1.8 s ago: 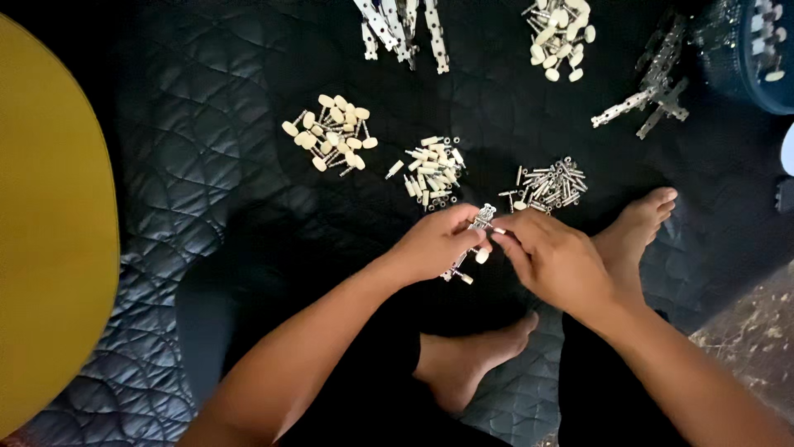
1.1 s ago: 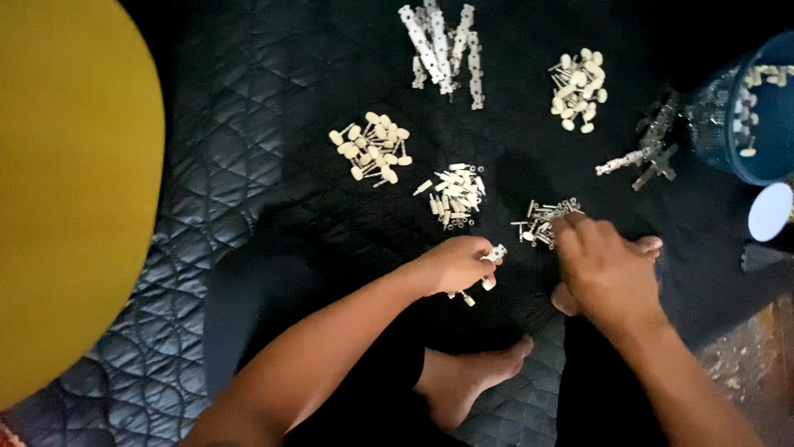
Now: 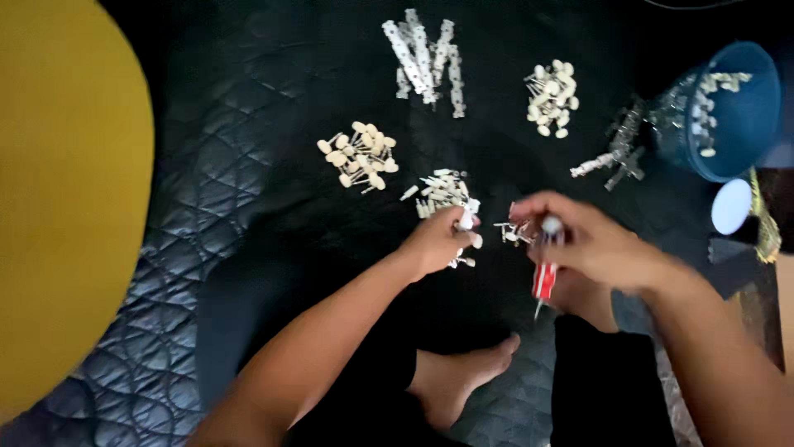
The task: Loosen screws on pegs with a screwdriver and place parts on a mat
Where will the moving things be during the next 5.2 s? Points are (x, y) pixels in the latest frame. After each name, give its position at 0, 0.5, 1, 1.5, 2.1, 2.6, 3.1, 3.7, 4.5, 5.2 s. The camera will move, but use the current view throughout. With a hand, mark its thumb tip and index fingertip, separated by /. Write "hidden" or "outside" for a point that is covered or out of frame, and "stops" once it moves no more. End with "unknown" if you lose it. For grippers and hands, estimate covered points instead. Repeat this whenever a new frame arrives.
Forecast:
metal guitar tuner plate assembly: (462, 236) (471, 232) (481, 231) (483, 226) (480, 230) (479, 227) (482, 227) (479, 219) (478, 212) (524, 251)
American flag pattern screwdriver: (546, 267) (545, 291) (537, 261) (541, 257) (541, 258) (542, 257) (540, 257) (516, 258) (525, 259) (603, 339)
tuning peg with cream button: (475, 240) (484, 234) (495, 233) (496, 223) (495, 227) (495, 227) (497, 228) (489, 219) (487, 225) (533, 257)
left hand: (471, 234)/(470, 226) (473, 222)/(477, 220) (480, 227)/(488, 224) (479, 222)/(488, 221) (477, 223)/(474, 216) (478, 223)/(478, 219) (480, 222)/(481, 222) (473, 227)/(479, 212) (480, 231)/(478, 205) (522, 268)/(528, 239)
right hand: (528, 257)/(510, 216) (560, 260)/(554, 266) (549, 280)/(540, 255) (553, 271)/(543, 247) (551, 274)/(542, 246) (549, 272)/(541, 247) (548, 273)/(541, 246) (522, 287)/(518, 269) (525, 274)/(532, 251) (594, 365)/(584, 307)

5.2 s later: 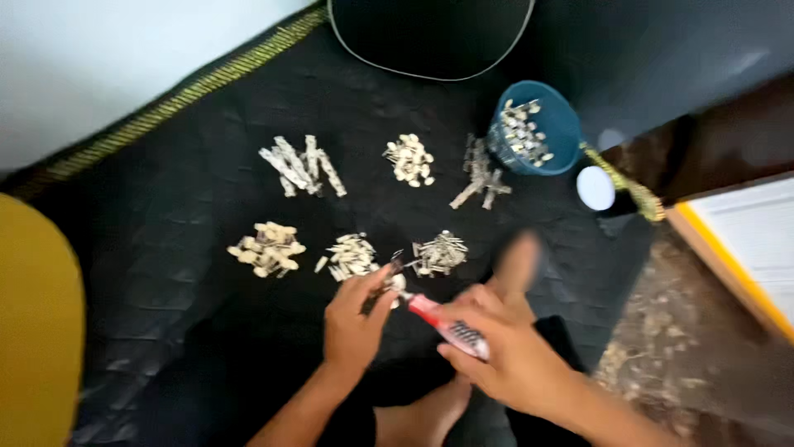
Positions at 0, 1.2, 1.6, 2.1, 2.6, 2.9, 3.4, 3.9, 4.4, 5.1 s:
metal guitar tuner plate assembly: (388, 279) (359, 266) (359, 265) (376, 273) (370, 268) (366, 263) (370, 263) (370, 273) (367, 269) (359, 259)
American flag pattern screwdriver: (443, 323) (402, 286) (398, 283) (398, 285) (398, 287) (397, 289) (396, 279) (399, 292) (406, 289) (392, 282)
tuning peg with cream button: (397, 282) (370, 270) (372, 268) (376, 271) (380, 273) (377, 270) hidden hidden hidden hidden
left hand: (392, 293)/(388, 268) (371, 276)/(360, 261) (369, 274)/(357, 258) (385, 285)/(375, 267) (376, 280)/(371, 262) (373, 277)/(369, 259) (378, 277)/(370, 262) (369, 279)/(368, 262) (366, 276)/(363, 257) (361, 277)/(352, 258)
right hand: (442, 347)/(423, 303) (404, 302)/(407, 268) (408, 304)/(395, 272) (398, 303)/(394, 280) (406, 303)/(399, 282) (400, 308)/(398, 287) (408, 295)/(394, 267) (403, 310)/(386, 288) (406, 310)/(401, 284) (391, 299)/(388, 277)

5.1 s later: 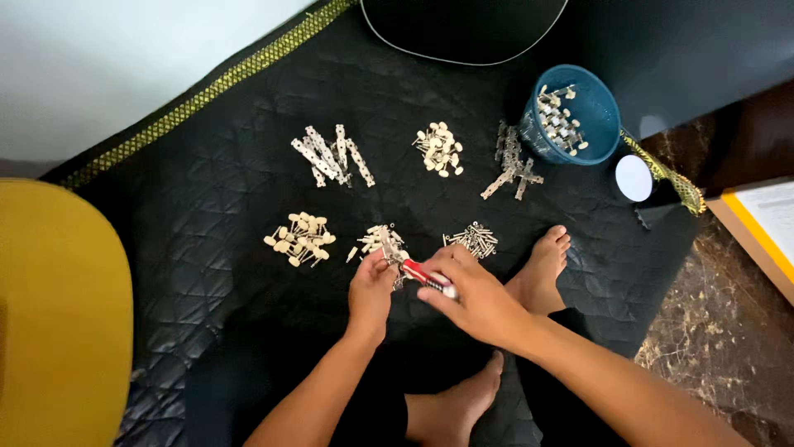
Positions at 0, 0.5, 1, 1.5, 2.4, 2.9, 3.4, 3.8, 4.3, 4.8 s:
American flag pattern screwdriver: (424, 277) (424, 265) (425, 252) stops
right hand: (424, 293)/(421, 272) (434, 261)/(428, 249) (440, 262)/(436, 234) (435, 258)/(424, 245) (436, 260)/(430, 229) (430, 258)/(430, 233) (432, 264)/(421, 243) (428, 269)/(428, 240) (434, 262)/(433, 234) (437, 263)/(432, 242)

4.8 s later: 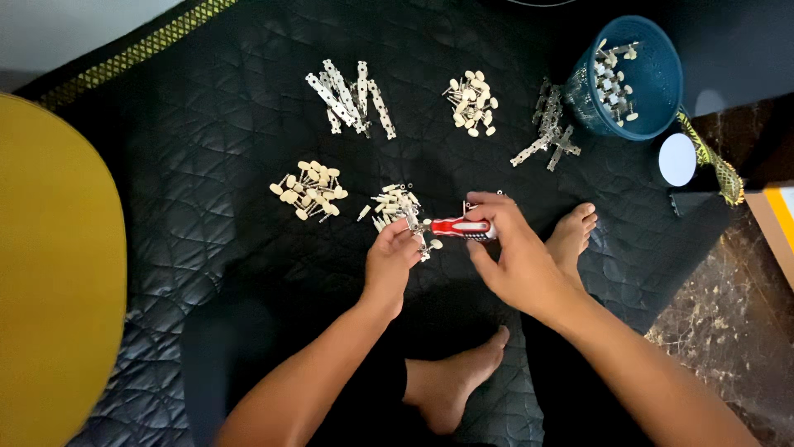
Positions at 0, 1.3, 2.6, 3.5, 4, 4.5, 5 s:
metal guitar tuner plate assembly: (417, 230) (412, 229) (409, 225) (412, 218) (439, 236) (448, 239) (434, 250)
American flag pattern screwdriver: (459, 227) (449, 231) (467, 232) (509, 240) hidden hidden hidden
tuning peg with cream button: (426, 223) (419, 221) (418, 220) (425, 224) (451, 244) (459, 246) (423, 231)
left hand: (421, 241)/(412, 223) (414, 237)/(404, 221) (405, 230)/(401, 216) (414, 231)/(402, 204) (443, 246)/(437, 221) (451, 251)/(445, 224) (442, 255)/(435, 231)
right hand: (470, 240)/(468, 216) (453, 247)/(446, 230) (477, 235)/(472, 216) (525, 213)/(526, 186) (453, 256)/(457, 251) (458, 249)/(459, 245) (439, 239)/(447, 236)

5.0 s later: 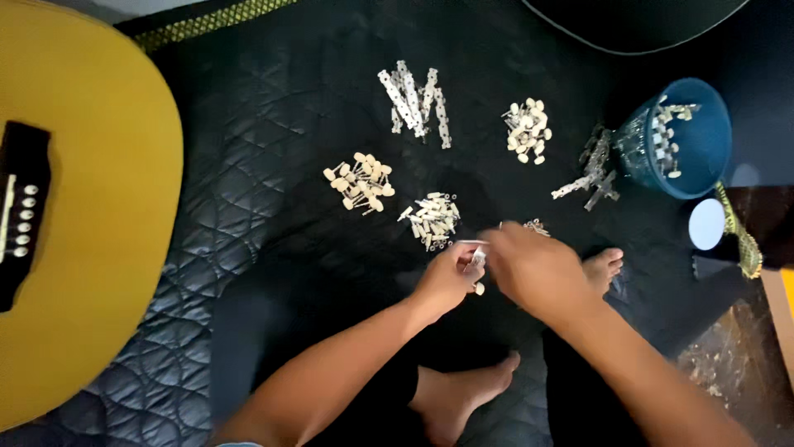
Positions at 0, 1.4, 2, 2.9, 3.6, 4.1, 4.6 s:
metal guitar tuner plate assembly: (474, 263) (481, 231) (472, 224) (493, 219) (479, 222) (479, 225) (477, 229)
American flag pattern screwdriver: hidden (635, 395) (549, 279) (544, 273) (525, 275) (508, 277) (511, 277)
left hand: (482, 269)/(477, 245) (486, 257)/(488, 233) (478, 242)/(480, 221) (494, 251)/(490, 232) (479, 254)/(475, 236) (471, 256)/(468, 237) (470, 259)/(465, 240)
right hand: (492, 253)/(501, 252) (614, 346)/(646, 379) (549, 289)/(564, 269) (542, 285)/(542, 261) (526, 290)/(529, 263) (517, 302)/(507, 285) (512, 287)/(511, 274)

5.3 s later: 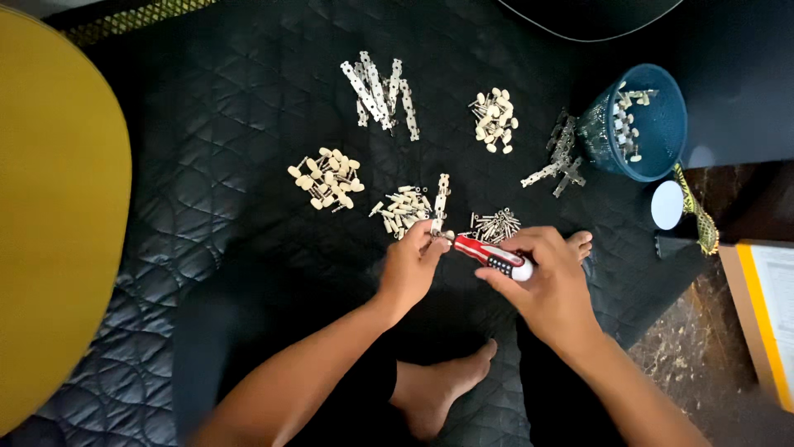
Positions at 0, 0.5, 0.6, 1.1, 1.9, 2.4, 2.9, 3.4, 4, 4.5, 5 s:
American flag pattern screwdriver: (489, 255) (488, 238) (486, 239) (487, 240) (491, 234) (493, 238) (498, 234) (501, 231) (496, 241) (496, 236) (485, 248)
right hand: (481, 274)/(504, 244) (490, 260)/(509, 223) (504, 255)/(509, 225) (505, 260)/(514, 241) (517, 251)/(527, 224) (512, 249)/(525, 235) (517, 247)/(538, 223) (515, 248)/(509, 233) (499, 264)/(525, 224) (517, 252)/(528, 217) (488, 267)/(488, 235)

